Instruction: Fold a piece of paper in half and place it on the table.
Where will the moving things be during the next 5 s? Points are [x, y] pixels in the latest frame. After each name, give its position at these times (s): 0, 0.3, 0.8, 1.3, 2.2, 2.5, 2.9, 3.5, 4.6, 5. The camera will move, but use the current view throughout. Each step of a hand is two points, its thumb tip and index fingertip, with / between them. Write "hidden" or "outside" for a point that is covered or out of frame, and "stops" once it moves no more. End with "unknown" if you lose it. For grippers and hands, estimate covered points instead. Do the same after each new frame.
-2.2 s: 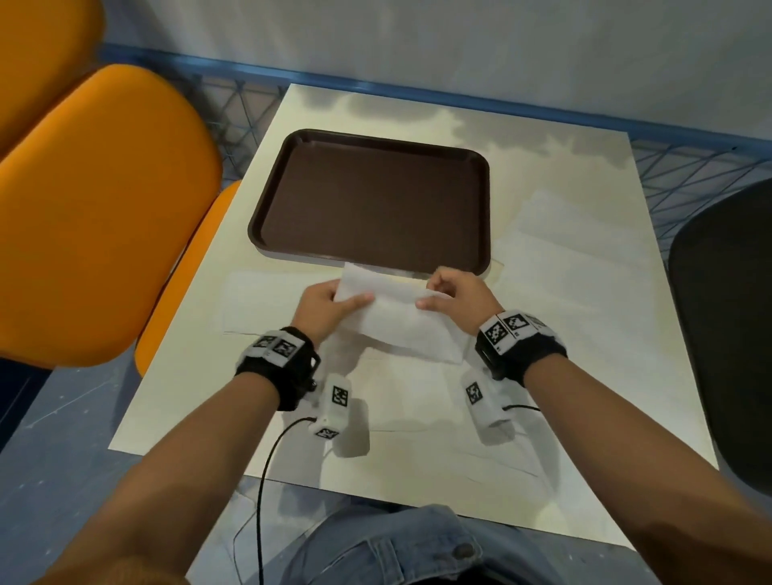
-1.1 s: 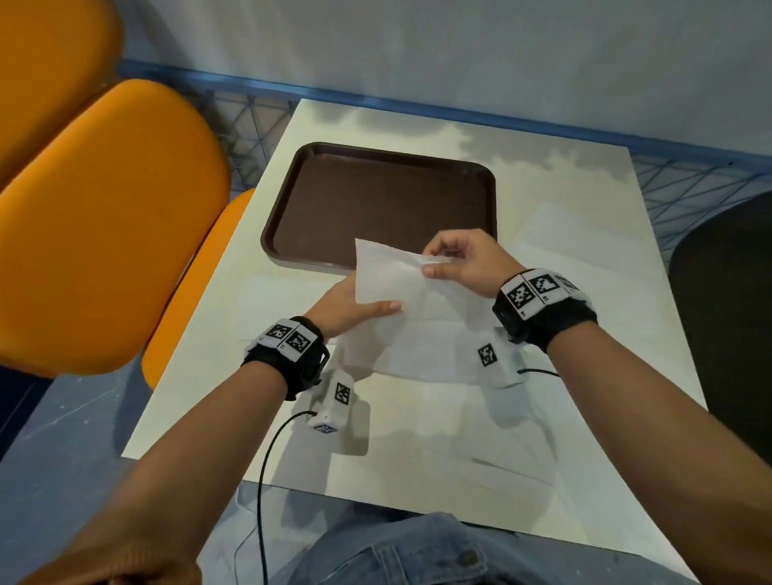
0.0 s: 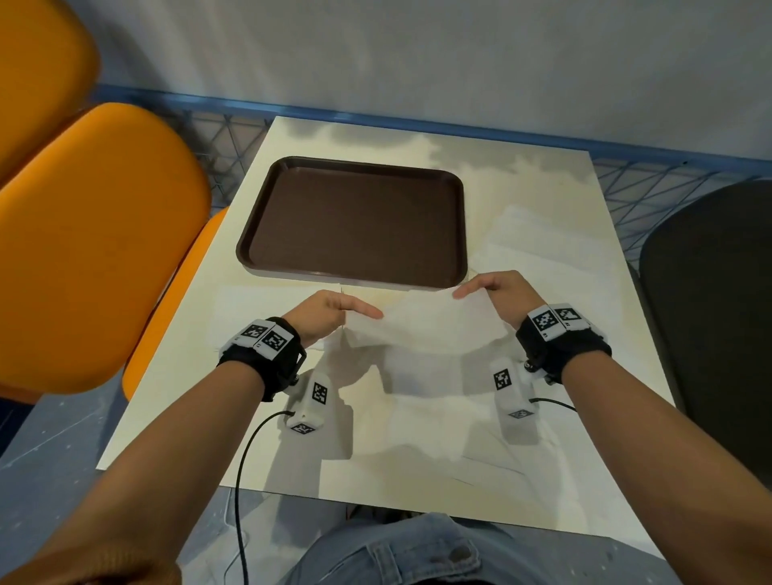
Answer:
white paper napkin: [425, 321] [423, 332] [419, 362] [408, 367] [279, 289] [263, 296] stops
white paper napkin: hidden hidden hidden hidden [399, 354] [410, 358] [432, 356] [374, 301] [391, 251] [407, 280]
left hand: [355, 323]/[381, 317] [376, 307]/[385, 310] [382, 345]/[386, 326] [393, 350]/[387, 332] [252, 291]/[240, 303] [267, 300]/[232, 267] [408, 321]/[396, 332] [362, 247]/[355, 240] [347, 261]/[340, 243] [353, 262]/[338, 223]
right hand: [469, 298]/[455, 294] [470, 290]/[464, 294] [454, 346]/[455, 320] [421, 348]/[425, 321] [422, 307]/[441, 295] [419, 311]/[422, 308] [421, 300]/[424, 300] [383, 240]/[391, 242] [446, 229]/[452, 221] [450, 258]/[457, 219]

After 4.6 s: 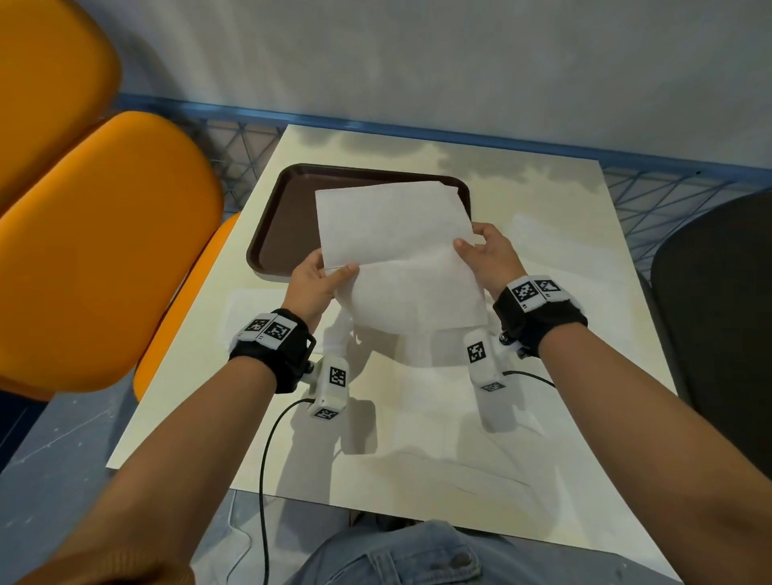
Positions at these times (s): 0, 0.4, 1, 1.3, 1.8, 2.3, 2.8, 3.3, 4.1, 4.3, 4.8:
white paper napkin: [398, 258] [413, 287] [443, 315] [440, 379] [426, 374] [434, 391] [428, 382] [324, 315] [288, 313] stops
white paper napkin: hidden hidden hidden hidden hidden hidden hidden [459, 386] [434, 341] [424, 341] [413, 326]
left hand: [354, 267]/[347, 250] [360, 268]/[346, 230] [387, 284]/[380, 293] [393, 340]/[381, 352] [394, 334]/[385, 343] [425, 380]/[425, 341] [412, 354]/[397, 336] [298, 286]/[296, 288] [419, 315]/[414, 301] [427, 313]/[425, 315] [405, 300]/[398, 281]
right hand: [453, 237]/[459, 229] [456, 266]/[463, 227] [495, 268]/[502, 294] [485, 329]/[497, 349] [424, 341]/[432, 348] [427, 371]/[424, 328] [432, 356]/[431, 349] [504, 373]/[500, 352] [413, 270]/[416, 274] [433, 261]/[434, 266] [418, 294]/[409, 302]

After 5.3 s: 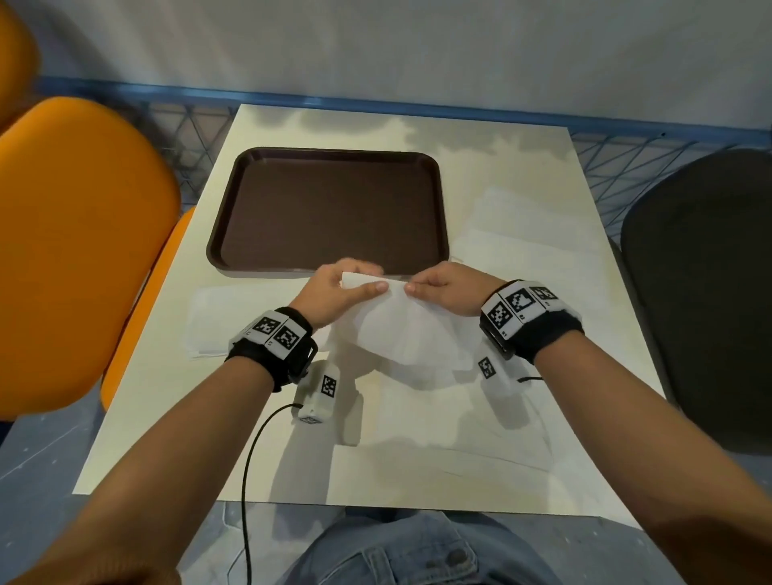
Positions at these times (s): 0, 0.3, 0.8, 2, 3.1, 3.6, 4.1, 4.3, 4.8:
white paper napkin: [404, 323] [418, 347] [410, 357] [269, 315] [307, 317] stops
white paper napkin: hidden hidden hidden hidden [512, 408] [528, 413] [475, 296] [469, 311] [467, 331]
left hand: [388, 286]/[381, 276] [380, 302]/[370, 320] [392, 344]/[382, 312] [239, 311]/[195, 287] [492, 371]/[473, 354] [502, 356]/[477, 361] [446, 322]/[432, 324] [423, 301]/[432, 302] [430, 306]/[429, 294]
right hand: [404, 286]/[403, 304] [443, 311]/[455, 326] [423, 339]/[424, 314] [312, 321]/[315, 299] [496, 377]/[483, 350] [486, 363]/[484, 346] [520, 228]/[514, 231] [525, 254]/[537, 249] [503, 305]/[505, 297]

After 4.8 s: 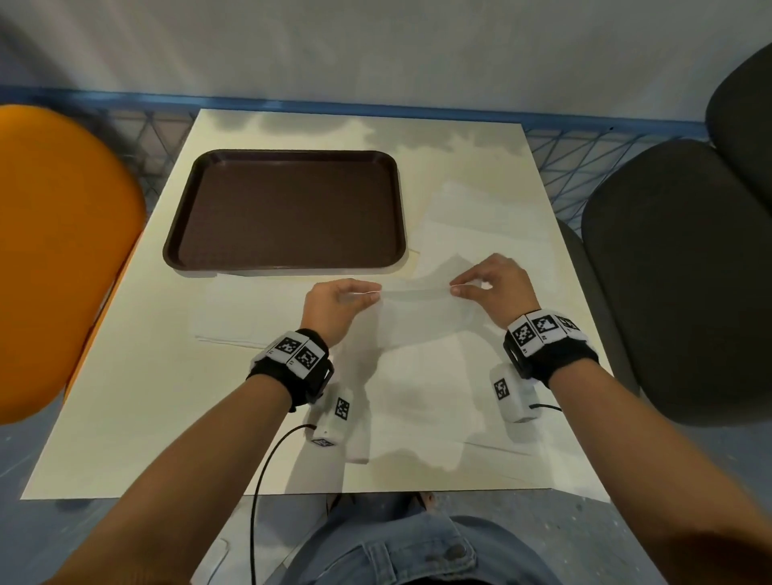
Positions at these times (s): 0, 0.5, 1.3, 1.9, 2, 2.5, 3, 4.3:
white paper napkin: [416, 316] [419, 344] [409, 345] [278, 306] [282, 309] [271, 299] stops
white paper napkin: hidden hidden hidden [386, 368] [386, 368] [386, 368] [439, 355] [418, 282]
left hand: [380, 293]/[378, 282] [374, 311]/[369, 309] [396, 325]/[385, 321] [245, 283]/[232, 290] [249, 290]/[238, 293] [423, 332]/[404, 321] [435, 319]/[426, 328] [412, 278]/[422, 255]
right hand: [450, 289]/[452, 282] [462, 312]/[458, 307] [411, 330]/[420, 319] [384, 341]/[383, 309] [384, 342]/[381, 308] [444, 328]/[454, 310] [436, 306]/[448, 286] [405, 252]/[416, 260]

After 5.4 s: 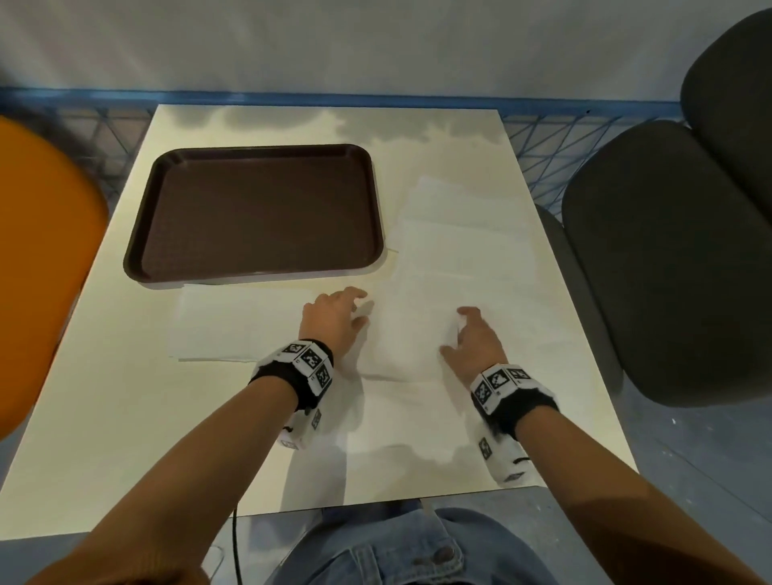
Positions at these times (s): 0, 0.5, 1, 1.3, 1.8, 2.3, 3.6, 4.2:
white paper napkin: [408, 338] [390, 347] [365, 299] [278, 296] [258, 323] [224, 322] stops
white paper napkin: hidden hidden hidden [374, 371] [374, 371] [381, 377] [363, 290] [372, 306]
left hand: [365, 311]/[364, 293] [367, 332]/[360, 317] [350, 280]/[344, 280] [234, 275]/[237, 287] [218, 310]/[200, 299] [373, 356]/[362, 350] [330, 285]/[332, 281] [306, 298]/[318, 298]
right hand: [441, 350]/[458, 312] [398, 335]/[397, 306] [386, 283]/[401, 280] [390, 321]/[388, 300] [378, 345]/[376, 342] [383, 360]/[371, 350] [394, 276]/[397, 267] [434, 289]/[421, 286]

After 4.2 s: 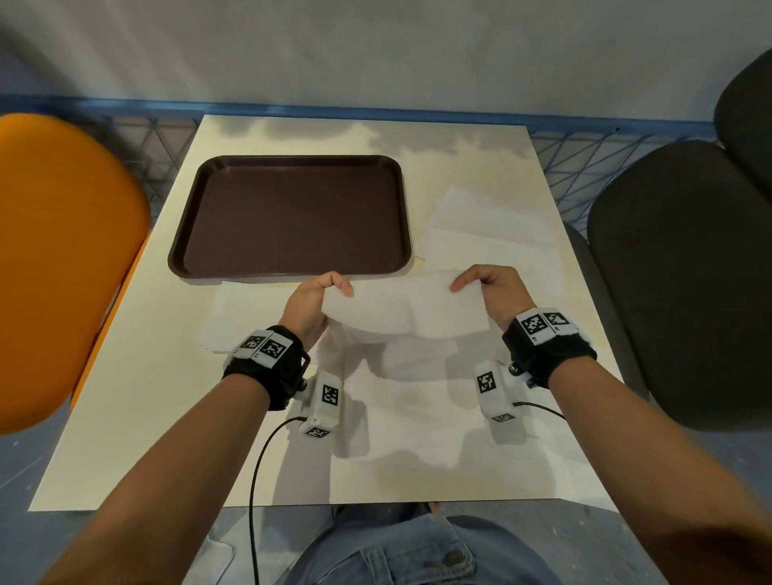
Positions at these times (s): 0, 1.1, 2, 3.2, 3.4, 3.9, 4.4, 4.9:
white paper napkin: [408, 305] [441, 340] [276, 312] stops
white paper napkin: hidden hidden hidden [402, 351] [416, 327] [431, 305] [403, 285] [414, 282]
left hand: [339, 298]/[352, 298] [424, 300]/[432, 297] [415, 347]/[404, 315] [301, 288]/[268, 248] [403, 317]/[385, 291] [405, 291]/[410, 292] [394, 278]/[401, 271] [376, 279]/[390, 275]
right hand: [462, 295]/[451, 291] [431, 314]/[437, 317] [426, 348]/[431, 320] [413, 301]/[416, 300] [409, 272]/[410, 276] [471, 225]/[474, 239] [420, 283]/[422, 277] [448, 267]/[457, 253]

